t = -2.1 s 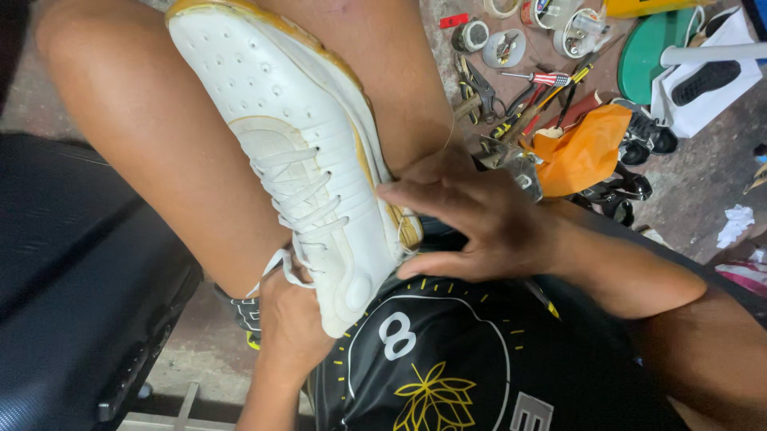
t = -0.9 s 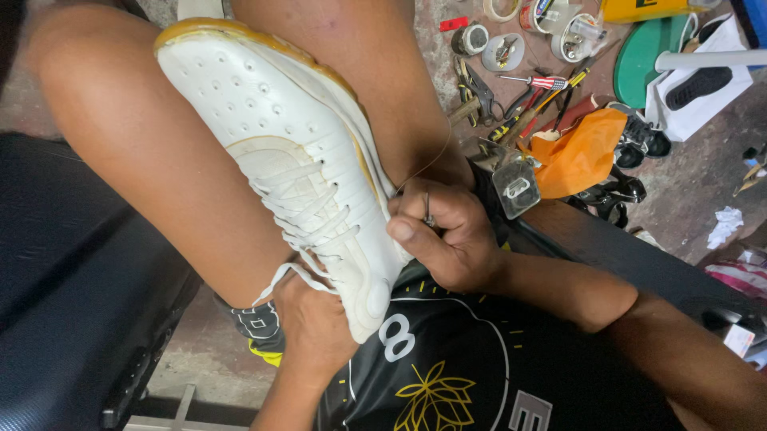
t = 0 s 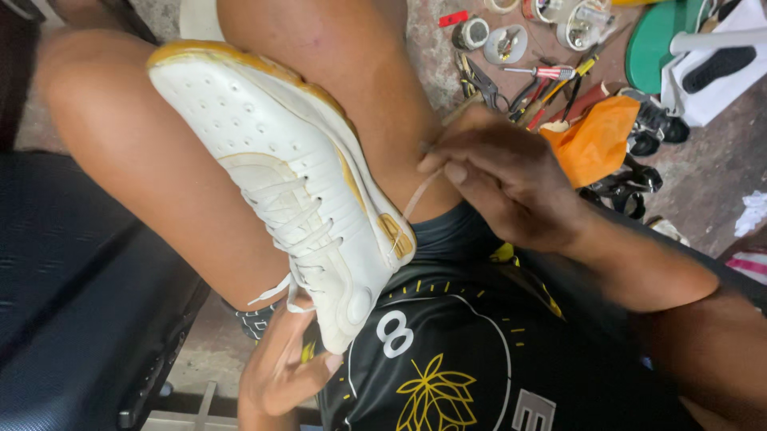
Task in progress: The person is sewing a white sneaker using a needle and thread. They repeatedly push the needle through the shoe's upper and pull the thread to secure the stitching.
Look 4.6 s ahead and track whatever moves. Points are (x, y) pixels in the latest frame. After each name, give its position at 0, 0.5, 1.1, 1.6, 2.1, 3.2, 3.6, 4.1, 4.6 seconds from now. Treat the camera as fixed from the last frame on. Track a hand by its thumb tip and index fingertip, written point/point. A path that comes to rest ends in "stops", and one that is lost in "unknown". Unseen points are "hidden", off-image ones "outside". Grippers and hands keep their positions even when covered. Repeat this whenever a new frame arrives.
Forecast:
white sneaker with gum sole: (294, 186) (279, 180) (273, 177) (277, 176) (281, 173) (344, 171) (306, 196) (299, 190) (307, 180)
sewing awl needle: (434, 153) (410, 247) (408, 244) (401, 228) hidden (461, 220) (432, 224) (395, 229) (400, 220)
white sewing thread: (419, 194) (442, 170) (442, 171) (435, 175) (425, 174) (321, 355) (370, 276) (430, 179) (434, 171)
left hand: (340, 351)/(348, 280) (351, 299)/(354, 276) (356, 296)/(357, 281) (369, 290)/(366, 274) (372, 280)/(369, 267) (289, 394)/(294, 384) (328, 295)/(337, 284) (360, 277)/(358, 265) (354, 278)/(359, 263)
right hand: (447, 165)/(434, 161) (427, 251)/(400, 238) (431, 254)/(398, 234) (438, 266)/(406, 247) (376, 269)/(391, 247) (437, 237)/(433, 231) (404, 262)/(414, 249) (405, 260)/(415, 247) (414, 260)/(420, 245)

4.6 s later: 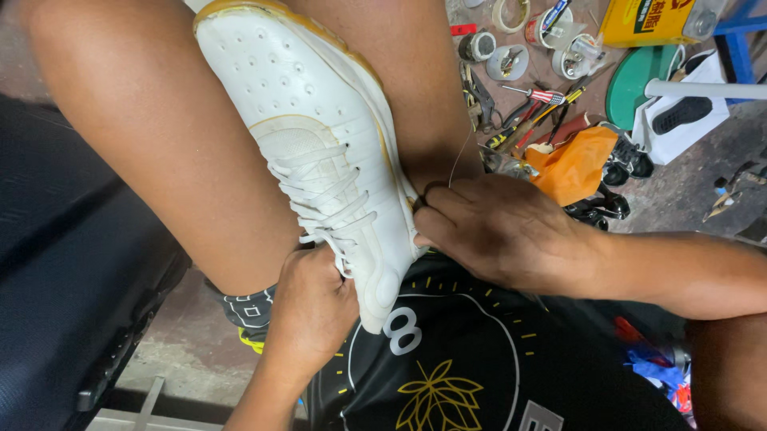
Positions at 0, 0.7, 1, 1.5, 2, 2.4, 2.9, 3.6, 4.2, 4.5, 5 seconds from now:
white sneaker with gum sole: (324, 156) (317, 158) (320, 145) (318, 146) (314, 150) (312, 150) (307, 150) (318, 156) (309, 147) (315, 146) (310, 151)
sewing awl needle: (419, 204) (472, 191) (454, 210) (443, 224) (432, 240) hidden hidden (421, 236) (410, 227) (437, 225) (426, 220)
white sewing thread: (460, 156) (433, 214) (437, 206) (421, 211) (450, 199) (476, 152) (440, 174) (441, 181) (427, 184) (445, 173) (461, 162)
left hand: (361, 262)/(368, 247) (318, 283)/(319, 262) (416, 278)/(395, 254) (370, 258)/(363, 229) (443, 280)/(410, 170) (447, 283)/(384, 162) (436, 283)/(384, 185) (365, 271)/(351, 263) (256, 309)/(241, 308) (363, 279)/(353, 266) (363, 266)/(341, 239)
right hand: (430, 246)/(438, 230) (458, 205)/(502, 179) (446, 234)/(475, 208) (440, 267)/(426, 193) (432, 265)/(438, 246) (589, 30)/(603, 24) (441, 251)/(408, 221) (393, 273)/(389, 200) (385, 260)/(380, 196) (450, 266)/(414, 172) (423, 245)/(434, 212)

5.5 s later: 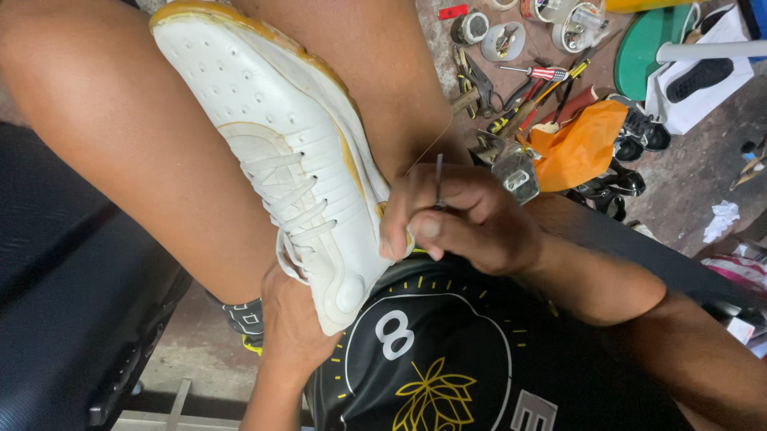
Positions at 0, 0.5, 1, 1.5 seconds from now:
sewing awl needle: (439, 186) (352, 242) (404, 220) (402, 220)
white sewing thread: (431, 146) (417, 167) (422, 159) (444, 149)
left hand: (360, 275)/(354, 247) (360, 272)/(346, 256) (353, 291)/(346, 250) (340, 263)/(347, 249)
right hand: (415, 227)/(431, 236) (325, 247)/(361, 248) (367, 234)/(392, 239) (418, 235)/(394, 210)

